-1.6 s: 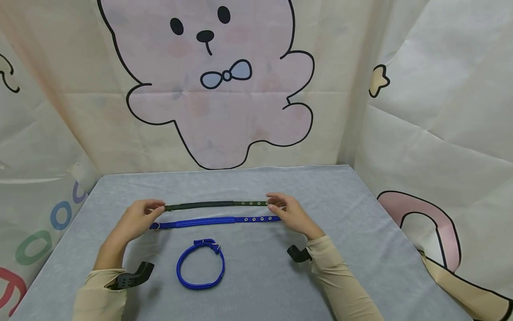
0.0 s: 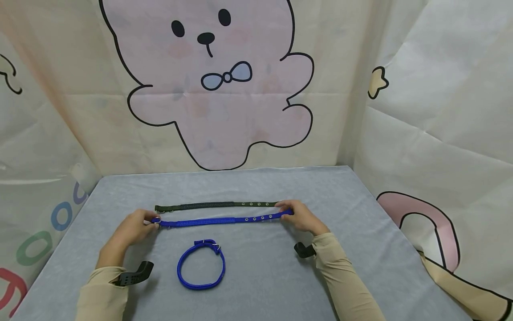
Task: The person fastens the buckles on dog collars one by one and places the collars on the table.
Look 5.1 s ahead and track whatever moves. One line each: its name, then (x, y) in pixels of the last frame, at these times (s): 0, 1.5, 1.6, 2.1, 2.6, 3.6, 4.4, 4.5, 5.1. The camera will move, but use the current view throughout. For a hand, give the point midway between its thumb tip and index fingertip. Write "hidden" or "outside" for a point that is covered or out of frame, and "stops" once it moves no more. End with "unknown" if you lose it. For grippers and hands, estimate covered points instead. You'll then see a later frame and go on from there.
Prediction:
blue dog collar: (221, 220) (234, 231) (236, 232) (239, 241) (244, 255) (240, 252) stops
left hand: (160, 224) (191, 200) (195, 201) (213, 207) (224, 211) (233, 218) (241, 225) stops
right hand: (282, 212) (284, 197) (283, 196) (275, 200) (266, 208) (251, 225) (245, 230) stops

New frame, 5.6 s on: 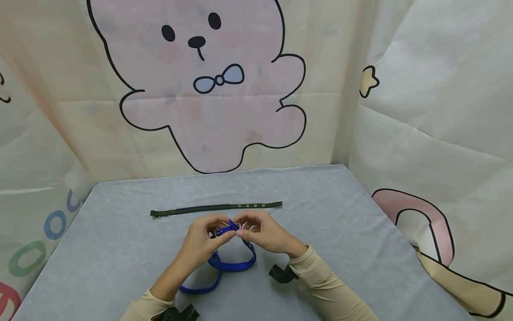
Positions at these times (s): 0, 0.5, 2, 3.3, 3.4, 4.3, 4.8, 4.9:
left hand: (238, 230) (240, 231) (242, 235) (243, 241) (243, 240) (236, 225) stops
right hand: (235, 231) (236, 227) (239, 226) (238, 221) (237, 221) (245, 215) (244, 219) (245, 220)

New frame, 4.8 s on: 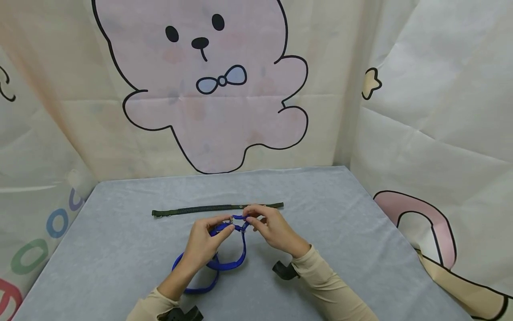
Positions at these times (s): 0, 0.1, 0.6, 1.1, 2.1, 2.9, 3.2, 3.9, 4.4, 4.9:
left hand: (236, 223) (236, 223) (239, 224) (238, 224) (238, 227) (240, 227) (240, 227) (241, 230) stops
right hand: (246, 219) (246, 220) (246, 223) (245, 223) (242, 221) (237, 226) stops

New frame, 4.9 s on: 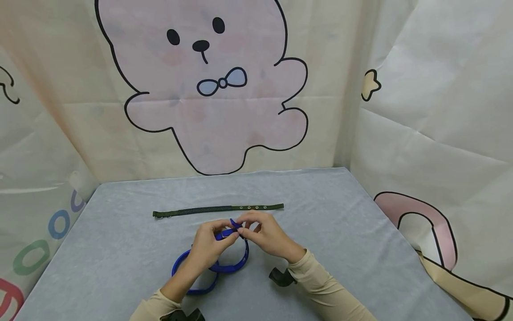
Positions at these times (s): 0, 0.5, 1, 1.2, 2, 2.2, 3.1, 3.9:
right hand: (238, 230) (238, 228) (240, 222) (242, 220) (245, 217) (246, 216) (247, 215) (253, 208)

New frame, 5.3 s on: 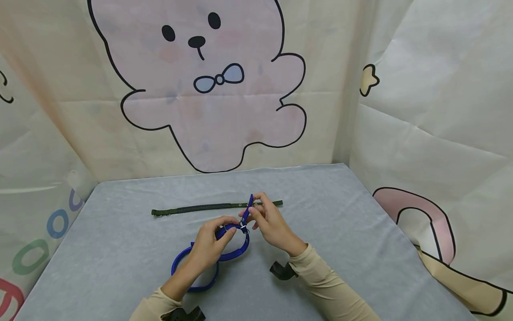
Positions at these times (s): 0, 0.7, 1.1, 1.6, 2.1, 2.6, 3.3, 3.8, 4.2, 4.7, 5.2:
right hand: (251, 206) (250, 207) (245, 210) (244, 211) (242, 215) (240, 217) (242, 214) (241, 219) (242, 220) (240, 221) (240, 224)

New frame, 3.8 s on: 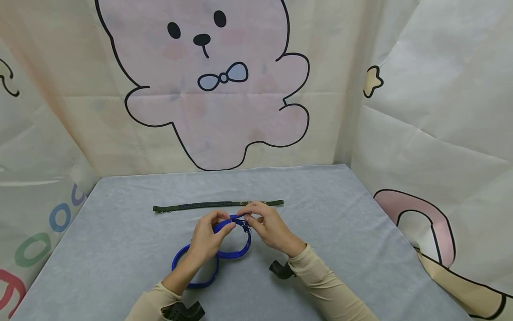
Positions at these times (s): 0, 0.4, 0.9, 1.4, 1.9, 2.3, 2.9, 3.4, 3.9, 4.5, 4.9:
blue dog collar: (232, 237) (232, 238) (232, 238) (233, 239) (232, 241) (231, 238) (233, 236) (235, 236) (238, 241) (240, 251) (241, 253)
left hand: (235, 223) (235, 223) (236, 223) (237, 225) (237, 222) (235, 219) (234, 218) (231, 219) (232, 225) (235, 234) (233, 238)
right hand: (243, 217) (244, 218) (242, 219) (242, 222) (240, 223) (240, 222) (242, 219) (245, 218) (247, 223) (248, 233) (248, 236)

